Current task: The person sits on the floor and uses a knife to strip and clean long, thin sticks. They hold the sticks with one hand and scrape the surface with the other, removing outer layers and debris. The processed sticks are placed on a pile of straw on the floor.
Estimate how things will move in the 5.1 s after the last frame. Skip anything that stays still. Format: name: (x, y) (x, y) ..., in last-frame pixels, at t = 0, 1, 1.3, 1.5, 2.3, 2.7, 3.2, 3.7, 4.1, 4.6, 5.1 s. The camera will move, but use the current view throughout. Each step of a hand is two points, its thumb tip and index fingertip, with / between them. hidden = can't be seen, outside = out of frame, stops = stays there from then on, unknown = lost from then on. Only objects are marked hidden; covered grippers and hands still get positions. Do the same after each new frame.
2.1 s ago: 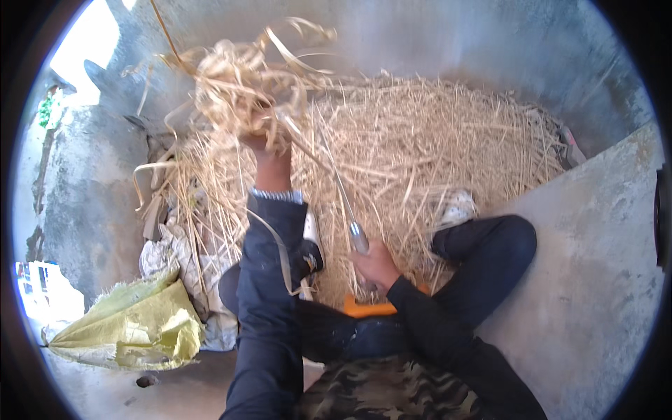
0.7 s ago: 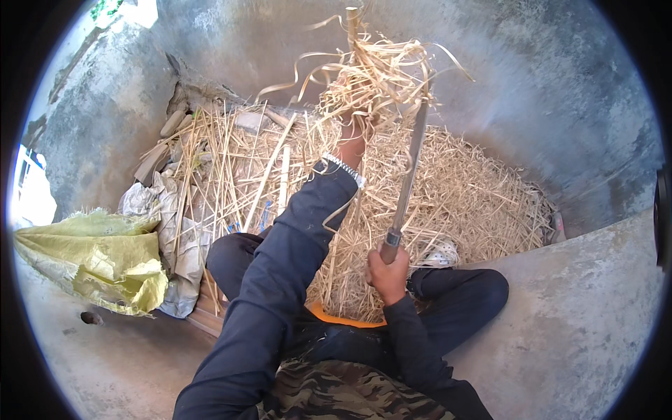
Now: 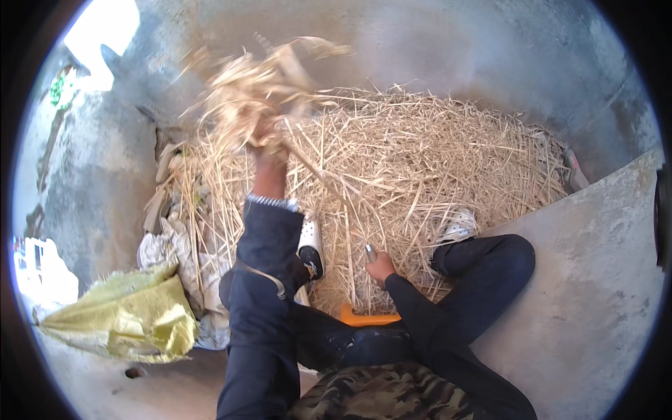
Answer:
long knife with a wooden handle: (360, 226) (317, 223) (363, 237) (337, 241) (324, 229) (337, 230) (303, 224) (285, 227) (329, 226) stops
long thin bamboo strip: (289, 145) (257, 176) (248, 179) (253, 183) (254, 181) (258, 190) (261, 200) (264, 202) (266, 192) (266, 188) (261, 185)
left hand: (277, 97)/(271, 86) (178, 163)/(201, 151) (195, 158)/(190, 154) (203, 155)/(191, 153) (197, 160)/(203, 147) (194, 161)/(206, 162) (179, 177)/(201, 192) (192, 184)/(211, 202) (189, 169)/(209, 187) (188, 164)/(206, 183) (186, 156)/(205, 176)
right hand: (364, 260)/(368, 260) (347, 267)/(349, 261) (365, 268)/(367, 266) (357, 270)/(358, 265) (348, 275)/(348, 269) (345, 270)/(347, 266) (334, 274)/(335, 268) (327, 276)/(328, 269) (347, 270)/(348, 266) (356, 273)/(357, 268) (362, 273)/(363, 268)

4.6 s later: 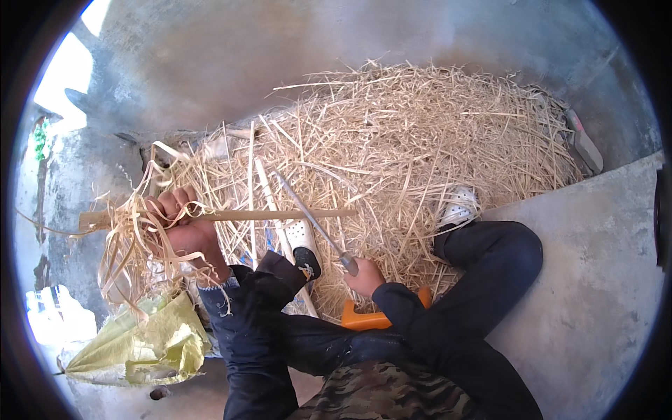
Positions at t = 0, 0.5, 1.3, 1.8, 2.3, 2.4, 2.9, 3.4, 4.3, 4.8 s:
long knife with a wooden handle: (319, 227) (320, 228) (361, 233) (320, 220) (325, 216) (311, 219) (320, 226) (310, 221) (355, 229) (355, 232)
long thin bamboo strip: (223, 215) (218, 212) (213, 205) (219, 205) (218, 203) (216, 205) (218, 207) (217, 205) (214, 198) (218, 196)
left hand: (139, 212)/(163, 224) (138, 202)/(161, 217) (172, 197)/(167, 185) (178, 217)/(170, 222) (178, 217)/(175, 226) (179, 220)/(175, 229) (169, 215)/(165, 221) (165, 210)/(161, 212) (164, 204)/(168, 201) (169, 183)/(171, 179)
right hand: (351, 271)/(352, 265) (358, 270)/(359, 263) (365, 264)/(368, 269) (325, 263)/(328, 261) (335, 258)/(338, 258) (320, 263)/(322, 261) (329, 267)/(333, 266) (337, 268)/(340, 265) (359, 263)/(364, 262) (362, 266)/(364, 263)

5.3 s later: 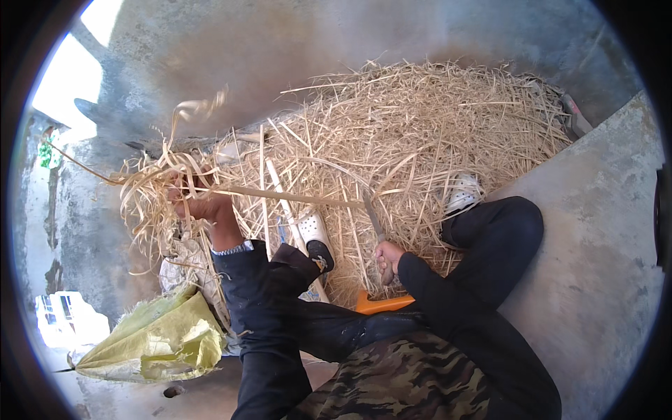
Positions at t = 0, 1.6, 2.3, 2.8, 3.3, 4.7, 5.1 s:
long knife with a wooden handle: (377, 225) (351, 220) (370, 227) (377, 227) (376, 224) (333, 217) (329, 216)
long thin bamboo strip: (242, 190) (242, 208) (240, 196) (244, 193) (239, 187) (222, 225) (221, 202)
left hand: (187, 185)/(186, 177) (173, 225)/(186, 211) (178, 200)/(183, 185) (173, 194)/(178, 178) (173, 189)/(181, 175) (154, 231)/(154, 202) (166, 201)/(176, 192)
right hand: (379, 255)/(378, 255) (360, 257)/(363, 258) (377, 258)/(378, 254) (381, 258)/(383, 257) (384, 255)/(390, 258) (363, 257)/(368, 254) (361, 257)/(365, 254)

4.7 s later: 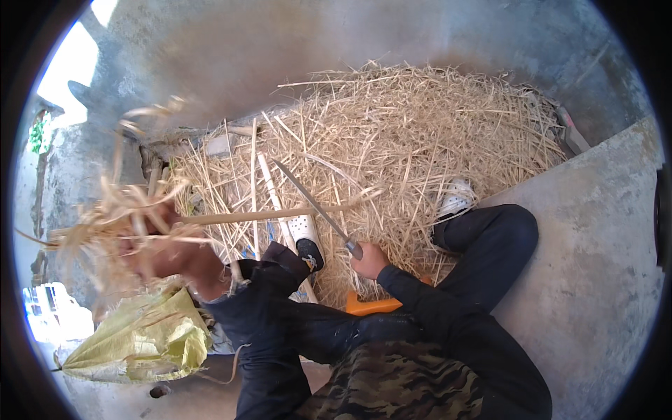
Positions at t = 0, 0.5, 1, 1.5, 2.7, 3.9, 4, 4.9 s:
long knife with a wooden handle: (326, 215) (321, 214) (365, 225) (365, 229) (372, 233) (379, 209) (401, 197) hidden
long thin bamboo strip: (215, 218) (215, 194) (219, 186) (217, 178) (226, 164) (144, 194) (179, 173) (400, 57)
left hand: (142, 223)/(143, 192) (157, 190)/(167, 181) (187, 171)/(176, 169) (189, 178)/(184, 168) (197, 164)/(190, 158) (51, 327)/(59, 318) (74, 323)/(82, 314) (310, 244)/(342, 233)
right hand: (354, 257)/(360, 254) (353, 257)/(357, 253) (371, 251)/(373, 256) (371, 254)/(367, 257) (375, 255)/(376, 254) (375, 263)/(378, 269) (381, 263)/(382, 269) outside

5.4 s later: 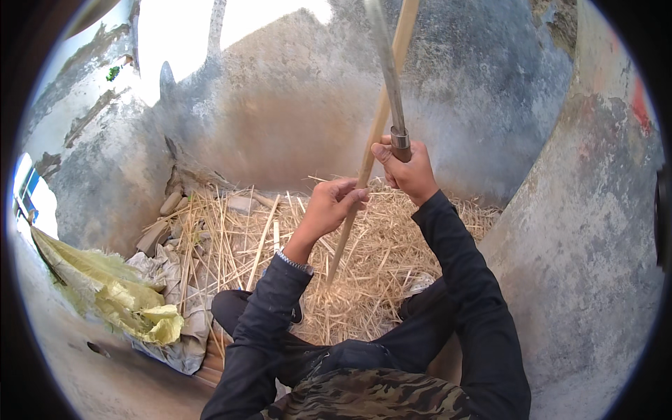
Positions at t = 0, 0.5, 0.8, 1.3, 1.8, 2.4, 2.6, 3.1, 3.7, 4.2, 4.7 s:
long knife with a wooden handle: (393, 89) (427, 189) (388, 244) (350, 242) (345, 294) (341, 280) (348, 310) (340, 265) (348, 302) (344, 275) (343, 270)
long thin bamboo strip: (373, 147) (303, 172) (302, 191) (306, 189) (289, 183) (283, 191) (282, 200) (279, 195) (282, 196) (282, 197) (275, 198)
left hand: (362, 192)/(365, 184) (311, 155)/(314, 160) (297, 153)/(302, 166) (301, 158)/(305, 171) (278, 148)/(285, 163) (268, 164)/(274, 161) (266, 170)/(271, 168) (260, 177)/(271, 183) (265, 178)/(275, 187) (267, 176)/(276, 186) (255, 181)/(268, 188)
right hand: (376, 150)/(374, 151) (402, 244)/(400, 246) (380, 282)/(386, 288) (346, 283)/(349, 288) (345, 318)/(347, 319) (342, 304)/(344, 308) (348, 326)/(349, 329) (340, 299)/(344, 303) (350, 320)/(352, 323) (343, 303)/(346, 307) (342, 299)/(345, 303)

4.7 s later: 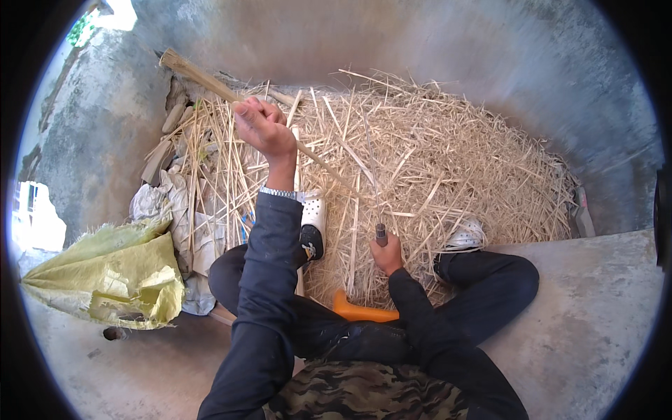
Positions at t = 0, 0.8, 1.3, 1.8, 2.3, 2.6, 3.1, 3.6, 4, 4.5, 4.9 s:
long knife with a wooden handle: (379, 205) (381, 240) (372, 208) (382, 234) (382, 238) (381, 224) (379, 235) (371, 217) (380, 228) (383, 201) (381, 239)
long thin bamboo strip: (273, 128) (297, 117) (292, 120) (300, 120) (282, 120) (273, 122) (274, 121) (276, 125) (270, 125) (280, 120) (285, 120)
left hand: (233, 107)/(262, 109) (268, 96)/(297, 98) (255, 100)/(291, 100) (258, 89)/(286, 98) (247, 92)/(271, 103) (238, 96)/(260, 102) (239, 93)/(261, 99) (236, 99)/(258, 105) (232, 94)/(251, 101) (261, 79)/(257, 88) (258, 81)/(257, 90)
right hand: (373, 243)/(377, 248) (377, 260)/(378, 265) (373, 250)/(376, 254) (379, 258)/(381, 260) (384, 262)/(386, 265) (378, 258)/(376, 261) (378, 266)/(377, 268) (374, 256)/(376, 259) (379, 260)/(381, 262) (374, 250)/(378, 253) (379, 269)/(379, 274)

